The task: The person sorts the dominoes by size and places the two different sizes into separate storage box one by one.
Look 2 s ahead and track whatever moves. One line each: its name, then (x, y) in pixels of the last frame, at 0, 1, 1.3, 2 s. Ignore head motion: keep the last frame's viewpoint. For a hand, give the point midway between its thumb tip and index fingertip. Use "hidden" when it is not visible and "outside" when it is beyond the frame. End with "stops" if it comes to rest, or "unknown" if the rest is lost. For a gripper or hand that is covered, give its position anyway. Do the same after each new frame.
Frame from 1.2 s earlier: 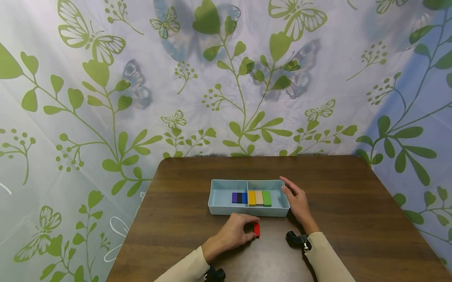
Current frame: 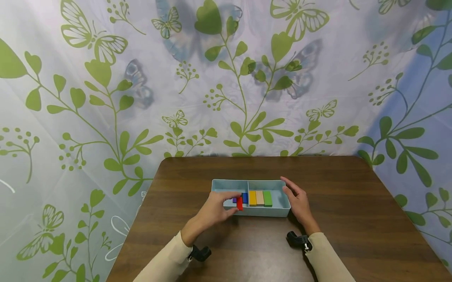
red domino: (239, 204) (228, 192) (229, 194) (230, 197)
left hand: (243, 204) (233, 192) (234, 193) (236, 195)

